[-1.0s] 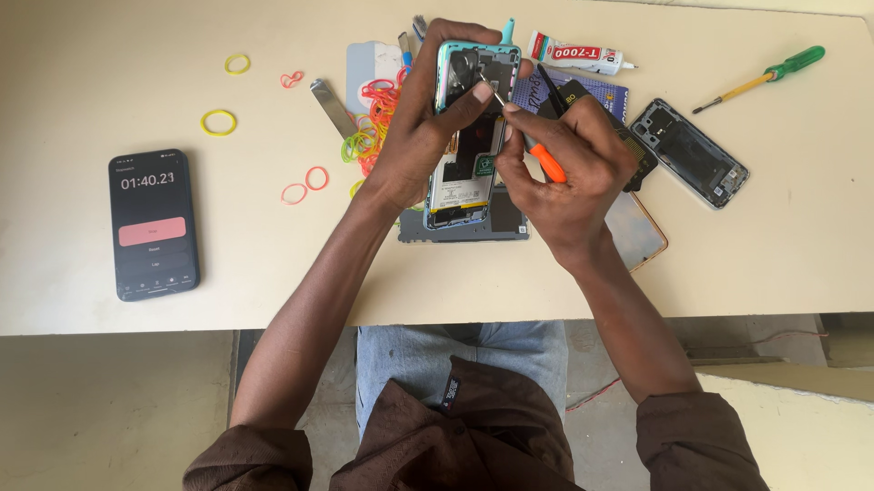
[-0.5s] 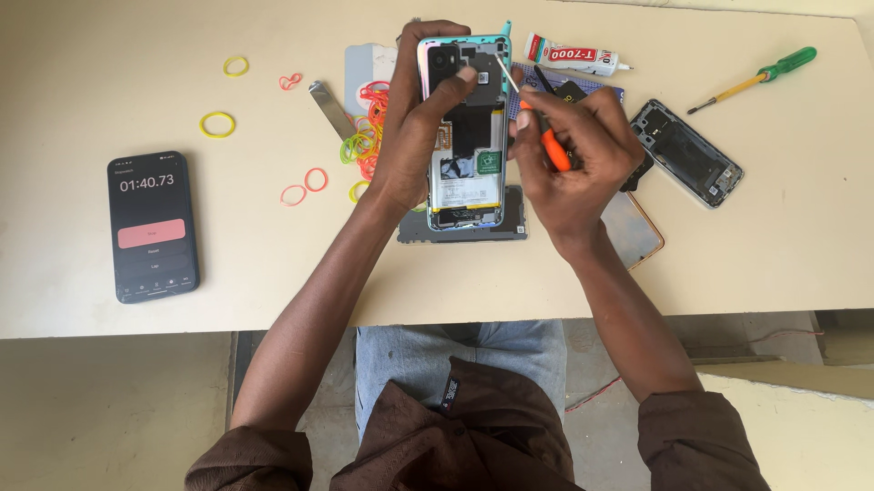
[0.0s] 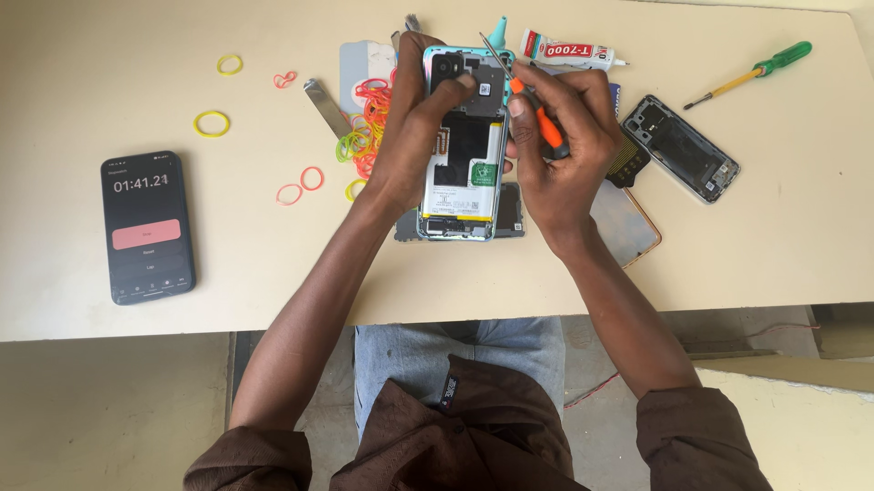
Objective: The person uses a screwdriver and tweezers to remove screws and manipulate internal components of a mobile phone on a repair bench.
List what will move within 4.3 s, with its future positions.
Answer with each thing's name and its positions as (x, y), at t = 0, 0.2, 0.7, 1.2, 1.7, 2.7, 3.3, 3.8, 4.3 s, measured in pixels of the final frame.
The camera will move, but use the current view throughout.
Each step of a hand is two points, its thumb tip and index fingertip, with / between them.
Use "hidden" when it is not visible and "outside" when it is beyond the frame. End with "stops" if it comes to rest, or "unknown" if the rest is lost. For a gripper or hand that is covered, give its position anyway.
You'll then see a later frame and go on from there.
opened teal smartphone: (464, 143) (468, 145) (472, 139) (461, 132) (457, 135) (444, 129) (440, 133) (439, 134) (439, 142)
left hand: (463, 87)/(447, 64) (471, 80)/(459, 57) (485, 95)/(461, 52) (474, 76)/(465, 39) (473, 80)/(468, 40) (461, 112)/(475, 44) (449, 111)/(466, 48) (455, 98)/(470, 47) (454, 108)/(468, 57)
right hand: (513, 102)/(518, 71) (509, 101)/(516, 69) (507, 95)/(517, 67) (521, 89)/(526, 75) (516, 100)/(521, 85) (533, 92)/(529, 23) (513, 92)/(517, 36) (511, 87)/(503, 62) (503, 104)/(495, 78)

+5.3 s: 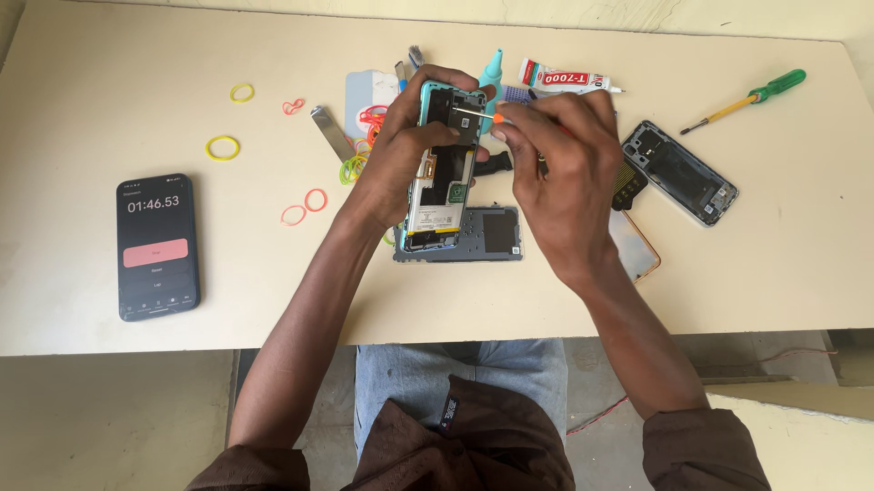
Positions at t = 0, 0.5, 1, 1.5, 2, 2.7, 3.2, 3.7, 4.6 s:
orange-handled precision screwdriver: (513, 123) (524, 111) (525, 114) (517, 127) (510, 123) (506, 133) (505, 126) (520, 127) (531, 200)
left hand: (451, 140)/(468, 85) (455, 109)/(459, 69) (440, 102)/(450, 75) (440, 93)/(444, 81) (461, 113)/(450, 79) (458, 118)/(462, 75) (449, 120)/(457, 72) (458, 117)/(460, 75) (462, 121)/(445, 70)
right hand: (505, 122)/(504, 103) (514, 115)/(518, 96) (514, 117)/(521, 98) (507, 129)/(519, 109) (503, 130)/(504, 116) (514, 145)/(513, 88) (502, 133)/(502, 98) (518, 138)/(510, 115) (556, 114)/(564, 111)

